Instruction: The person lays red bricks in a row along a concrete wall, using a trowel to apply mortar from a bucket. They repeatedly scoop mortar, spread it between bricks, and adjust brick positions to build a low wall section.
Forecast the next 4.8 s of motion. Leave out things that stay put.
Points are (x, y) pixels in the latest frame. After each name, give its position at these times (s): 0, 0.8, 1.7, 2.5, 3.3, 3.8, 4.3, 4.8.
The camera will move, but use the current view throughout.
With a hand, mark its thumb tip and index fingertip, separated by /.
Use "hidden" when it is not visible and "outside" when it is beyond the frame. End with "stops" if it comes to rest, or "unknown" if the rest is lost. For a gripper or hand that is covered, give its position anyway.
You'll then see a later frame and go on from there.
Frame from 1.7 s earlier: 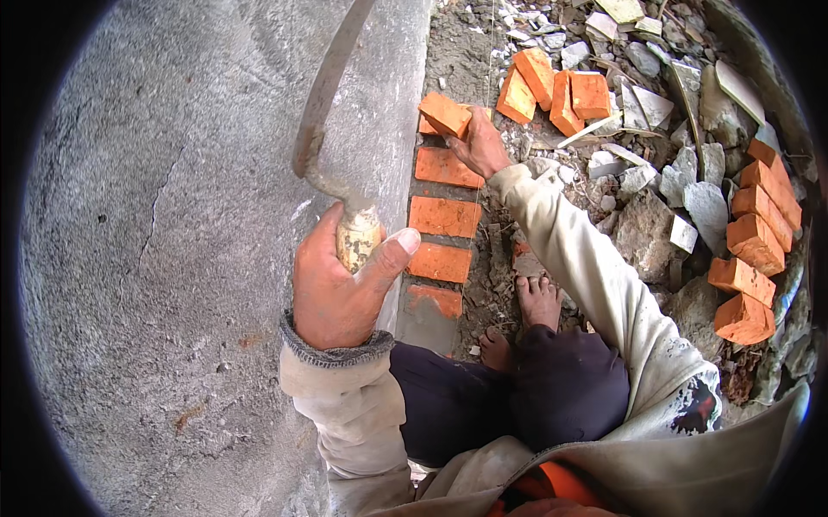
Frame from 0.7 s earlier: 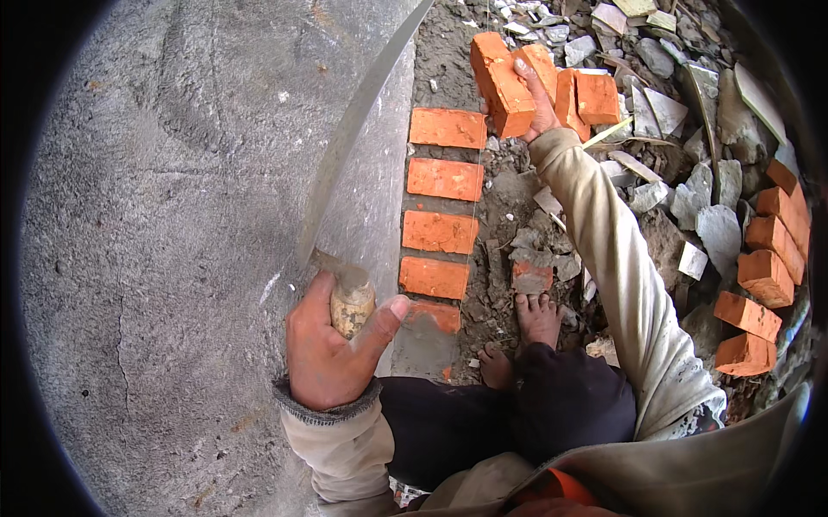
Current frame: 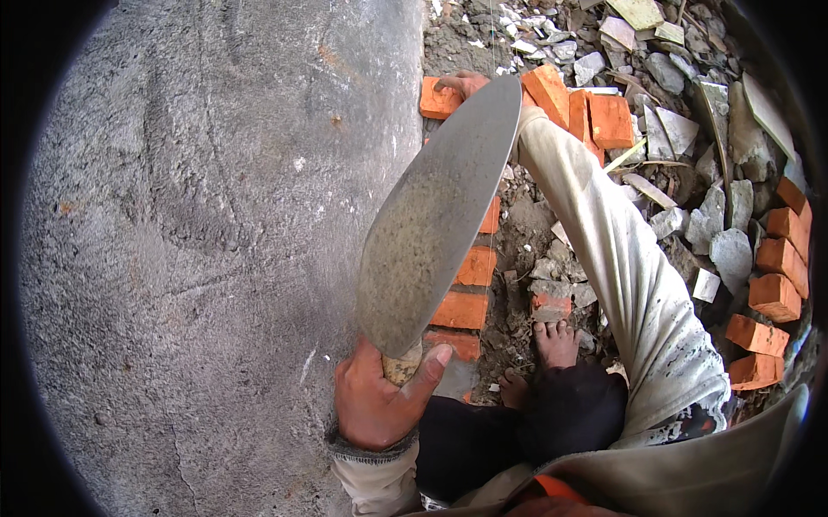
metal trowel with wooden handle: (424, 246) (441, 247) (443, 246) (434, 242) (396, 235) (597, 83) (615, 117) (578, 110)
red brick: (446, 98) (459, 93) (453, 104) (468, 109) (472, 103) (466, 109) (469, 111) (460, 114)
left hand: (447, 351)/(407, 348) (450, 351)/(410, 346) (452, 349)/(410, 340) (446, 346)/(411, 341) (450, 321)/(423, 322) (465, 136)/(456, 114) (451, 127)/(472, 90) (438, 121)/(451, 98)
right hand: (460, 119)/(442, 89) (467, 113)/(458, 70) (461, 126)/(452, 81) (469, 123)/(442, 104) (465, 122)/(459, 90) (552, 137)/(553, 123) (560, 128)/(563, 114) (523, 106)/(530, 91)

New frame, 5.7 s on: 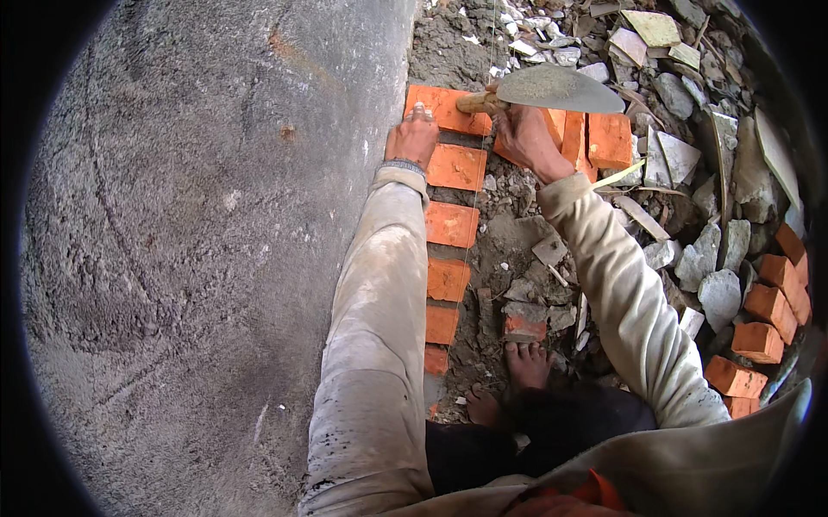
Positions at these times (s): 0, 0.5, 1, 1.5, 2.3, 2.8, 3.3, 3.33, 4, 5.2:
metal trowel with wooden handle: (537, 89) (570, 78) (557, 75) (497, 55) outside (354, 11) (372, 9) (364, 19) (399, 17) (423, 265)
red brick: (552, 124) (552, 124) (552, 124) (552, 124) (542, 61) (424, 72) (432, 71) (429, 76) hidden (443, 32)
left hand: (422, 126)/(423, 122) (422, 127)/(420, 121) (421, 128)/(419, 123) (494, 138)/(493, 120) (453, 78)/(430, 68) (444, 22)/(407, 6) (488, 24)/(441, 3) (481, 22)/(434, 2) outside (429, 384)/(399, 358)
right hand: (490, 97)/(493, 77) (498, 92)/(499, 75) (494, 87)/(495, 71) (489, 110)/(501, 112) (526, 84)/(561, 32) (418, 101)/(427, 48) (419, 86)/(428, 38) (419, 89)/(428, 40) (453, 72)/(453, 26) (448, 57)/(449, 10)

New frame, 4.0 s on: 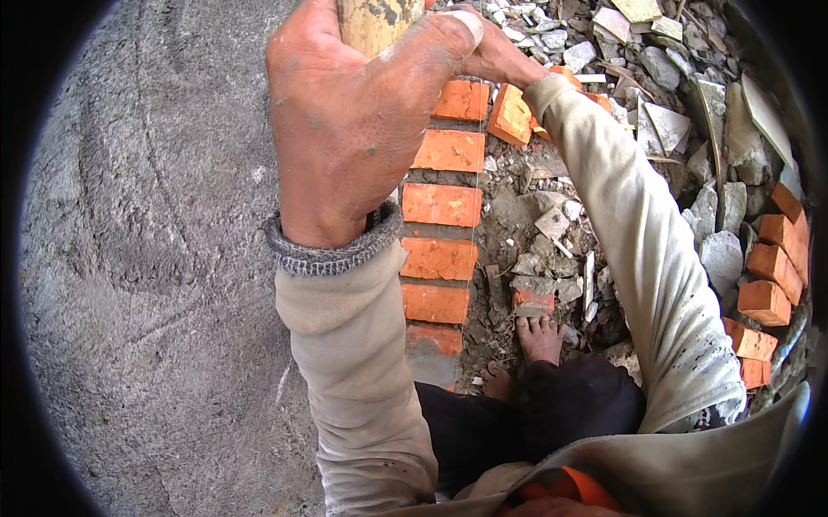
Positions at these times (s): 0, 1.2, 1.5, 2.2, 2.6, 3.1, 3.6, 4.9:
metal trowel with wooden handle: (379, 19) (425, 240) (430, 231) (434, 229) (414, 221) (411, 79) (519, 43) (475, 12)
red brick: hidden (427, 26) (435, 52) (429, 46) (435, 50) (451, 48) (451, 48) (427, 57)
left hand: outside (438, 352)/(408, 329) (441, 344)/(416, 320) (441, 341)/(413, 317) (435, 327)/(406, 310) (446, 176)/(439, 184) (425, 92)/(415, 72) (430, 87)/(416, 68)
right hand: (440, 62)/(436, 19) (435, 48)/(431, 4) (453, 69)/(423, 38) (447, 54)/(412, 39) (450, 59)/(426, 37) (483, 82)/(495, 59) (529, 88)/(520, 80) (430, 29)/(430, 19)

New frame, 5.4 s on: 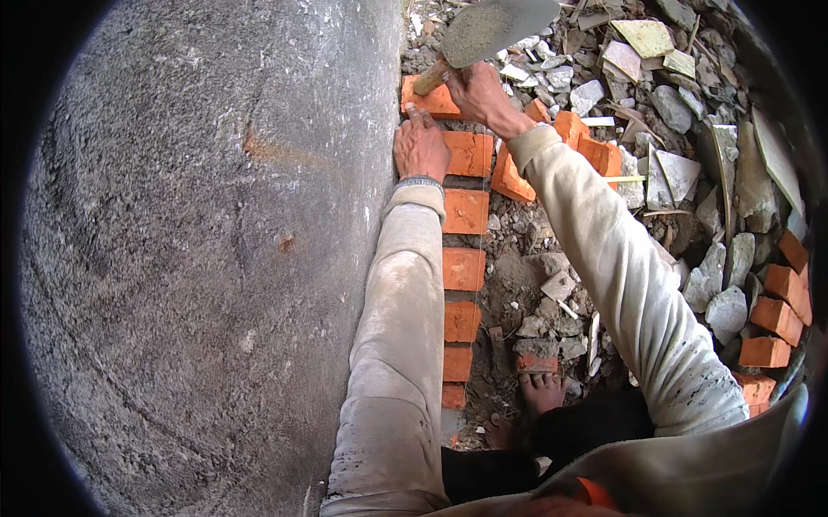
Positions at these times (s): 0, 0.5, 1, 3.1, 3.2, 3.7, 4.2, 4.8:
metal trowel with wooden handle: (479, 36) (557, 26) (650, 148) (689, 489) (631, 514) outside outside outside
left hand: (433, 127)/(420, 106) (426, 129)/(415, 110) (425, 204)/(417, 172) unknown
right hand: (443, 69)/(445, 60) (515, 55)/(528, 46) (628, 175)/(614, 167) outside/(704, 498) outside outside outside outside

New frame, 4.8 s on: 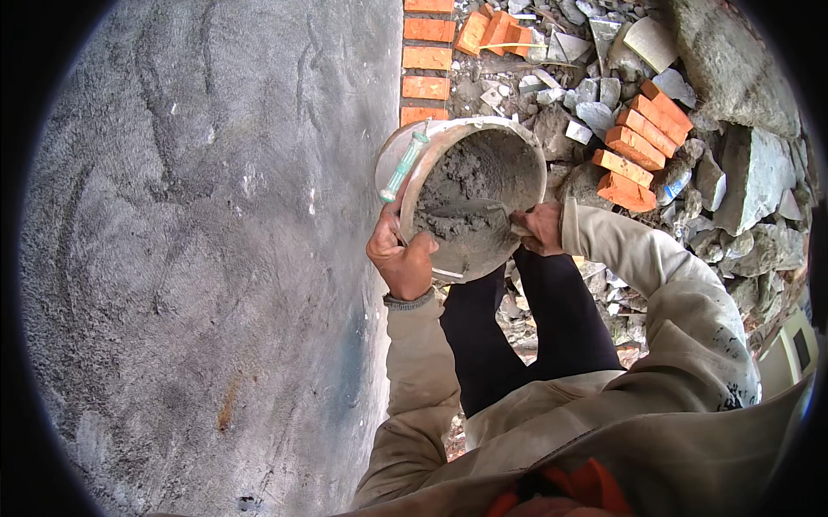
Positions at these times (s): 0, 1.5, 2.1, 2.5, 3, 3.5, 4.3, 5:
metal trowel with wooden handle: (476, 211) (449, 181) (432, 152) (434, 138) (434, 134) (430, 135) (440, 136) (443, 135)
mortar bucket with green handle: (463, 198) (444, 258) (439, 266) (448, 258) stops
left hand: (428, 238)/(411, 192) (435, 295)/(424, 290) (439, 309)/(430, 309) (445, 301)/(435, 297) stops
right hand: (527, 234)/(517, 218) (449, 210)/(452, 201) (458, 170)/(459, 158) (463, 155)/(463, 147) (460, 158)/(459, 148) (456, 157)/(456, 150) (467, 152)/(464, 141) (464, 162)/(467, 153)

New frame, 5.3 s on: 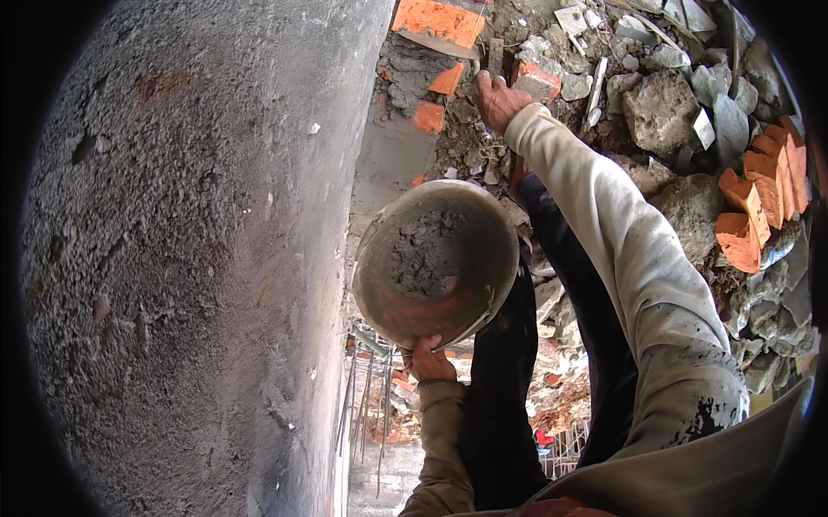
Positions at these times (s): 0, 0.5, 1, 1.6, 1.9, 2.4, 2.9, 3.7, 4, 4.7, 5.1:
metal trowel with wooden handle: (450, 49) (436, 48) (432, 106) (431, 99) (427, 95) (414, 105) (431, 110) (446, 84) (444, 82) (422, 83) (430, 65)
right hand: (478, 94)/(484, 76) (471, 100)/(472, 79) (475, 134)/(488, 113) (466, 148)/(468, 129) (458, 137)/(464, 118) (450, 137)/(455, 121) (453, 142)/(463, 140) (501, 99)/(491, 87) (483, 86)/(491, 81) (458, 93)/(462, 80) (475, 77)/(478, 62)

